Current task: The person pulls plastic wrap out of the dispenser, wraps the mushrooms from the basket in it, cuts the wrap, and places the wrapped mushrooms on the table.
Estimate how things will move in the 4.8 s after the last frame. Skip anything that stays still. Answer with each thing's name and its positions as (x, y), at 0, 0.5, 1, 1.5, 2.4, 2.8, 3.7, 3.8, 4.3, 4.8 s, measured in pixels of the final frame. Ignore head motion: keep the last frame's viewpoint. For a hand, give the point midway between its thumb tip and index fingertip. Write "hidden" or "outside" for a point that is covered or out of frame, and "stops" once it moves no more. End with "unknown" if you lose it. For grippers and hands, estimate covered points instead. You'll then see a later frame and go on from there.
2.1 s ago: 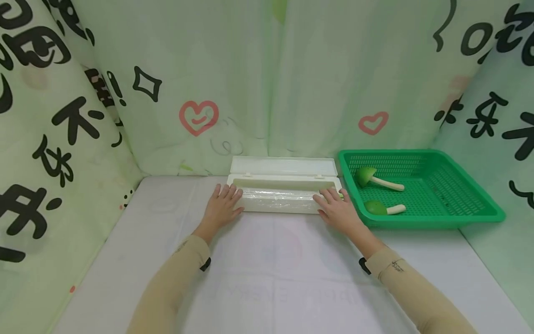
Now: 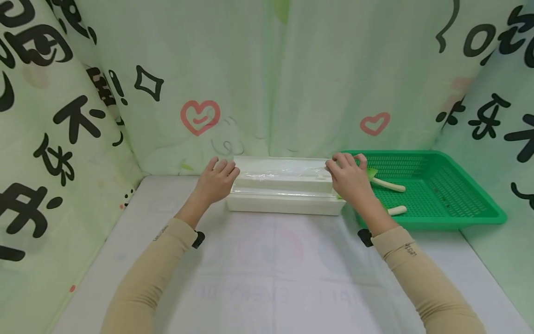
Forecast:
clear plastic wrap: (283, 181) (284, 178) (284, 176) (284, 175) (285, 171) (285, 170) (286, 169) (286, 171) (287, 196) (284, 234)
left hand: (241, 171) (241, 166) (239, 164) (238, 161) (236, 156) (235, 154) (234, 152) (234, 154) (233, 189) (234, 243)
right hand: (333, 167) (336, 162) (337, 158) (339, 155) (344, 148) (345, 146) (351, 142) (352, 146) (354, 190) (344, 256)

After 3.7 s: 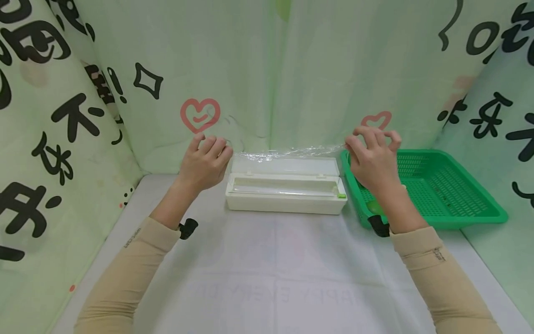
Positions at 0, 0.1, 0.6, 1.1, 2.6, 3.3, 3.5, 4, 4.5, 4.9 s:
clear plastic wrap: (287, 168) (287, 170) (288, 196) (285, 234) (286, 243) stops
green-capped toy mushroom: (375, 208) (375, 208) (375, 208) (375, 208) (375, 208) (375, 208) (375, 208) (374, 201) (374, 202) (374, 195)
left hand: (235, 151) (235, 153) (233, 189) (235, 243) (246, 269) stops
right hand: (353, 142) (354, 145) (356, 190) (346, 256) (336, 280) (364, 211) (378, 194) (375, 201) (377, 205) (372, 199)

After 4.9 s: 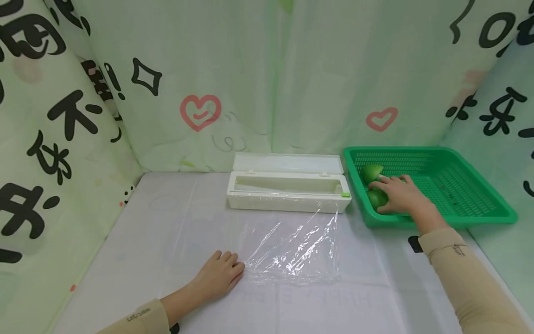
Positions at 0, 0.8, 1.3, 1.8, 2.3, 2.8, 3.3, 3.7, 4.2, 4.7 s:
clear plastic wrap: (291, 243) (290, 243) (293, 237) (295, 240) (295, 240) (293, 235) (287, 238) (287, 237) (286, 234) (286, 228)
green-capped toy mushroom: (381, 198) (328, 199) (275, 241) (263, 254) (264, 253) (267, 255) (273, 255) (273, 255) (273, 253) (276, 239)
left hand: (249, 269) (249, 268) (248, 268) (248, 268) (249, 268) (252, 269) (248, 269) (248, 268) (249, 260) (251, 242)
right hand: (377, 198) (326, 196) (272, 238) (260, 250) (262, 248) (265, 250) (297, 272) (313, 273) (314, 262) (316, 249)

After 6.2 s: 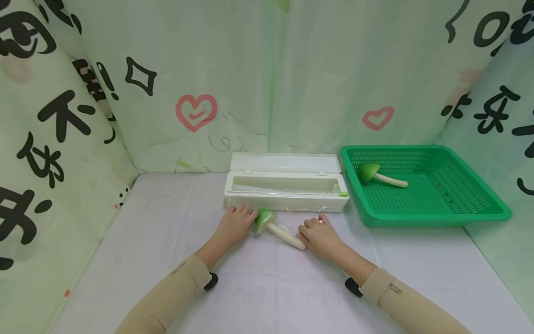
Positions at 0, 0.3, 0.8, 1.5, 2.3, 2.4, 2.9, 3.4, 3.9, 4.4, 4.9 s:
clear plastic wrap: (285, 224) (284, 221) (284, 219) (284, 218) (284, 214) (283, 212) (281, 205) (281, 187) (283, 180) (283, 175) (283, 171)
green-capped toy mushroom: (276, 230) (274, 228) (273, 227) (274, 227) (275, 224) (275, 223) (275, 210) (274, 187) (276, 172) (275, 164) (273, 158)
left hand: (260, 215) (259, 215) (263, 215) (270, 221) (270, 223) (270, 221) (268, 210) (266, 188) (268, 174) (266, 167) (264, 162)
right hand: (308, 232) (297, 232) (291, 231) (291, 231) (302, 228) (302, 227) (302, 210) (304, 186) (306, 170) (305, 162) (305, 157)

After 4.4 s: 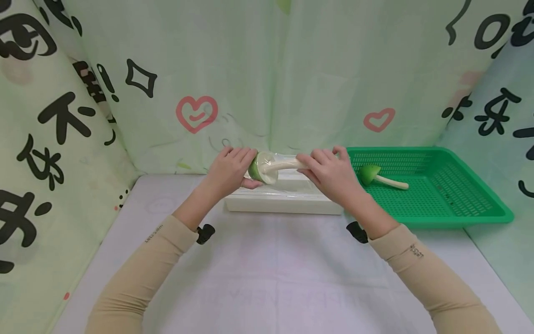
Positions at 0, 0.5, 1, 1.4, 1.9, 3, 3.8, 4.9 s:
clear plastic wrap: (284, 177) (284, 173) (284, 169) (284, 167) (284, 166) (282, 176) (282, 227) (286, 225)
green-capped toy mushroom: (275, 166) (274, 160) (273, 155) (272, 153) (271, 151) (271, 175) (271, 245) (274, 249)
left hand: (266, 169) (265, 164) (264, 160) (263, 157) (262, 155) (262, 178) (264, 245) (272, 244)
right hand: (306, 164) (305, 159) (306, 153) (305, 150) (306, 148) (308, 173) (300, 244) (301, 250)

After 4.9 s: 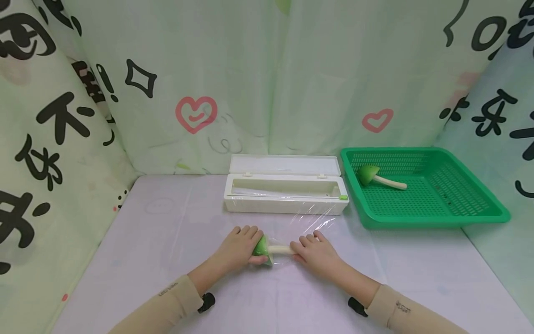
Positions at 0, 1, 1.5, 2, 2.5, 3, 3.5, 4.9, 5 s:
clear plastic wrap: (285, 225) (284, 219) (286, 214) (285, 213) (284, 210) (284, 209) (284, 208) (291, 214) (291, 214)
green-capped toy mushroom: (274, 250) (273, 243) (270, 239) (272, 233) (273, 228) (276, 226) (278, 222) (282, 224) (283, 224)
left hand: (271, 244) (276, 239) (276, 234) (277, 232) (275, 225) (278, 223) (279, 219) stops
right hand: (301, 250) (295, 240) (284, 237) (284, 231) (290, 230) (292, 225) (295, 222) (324, 195) (332, 192)

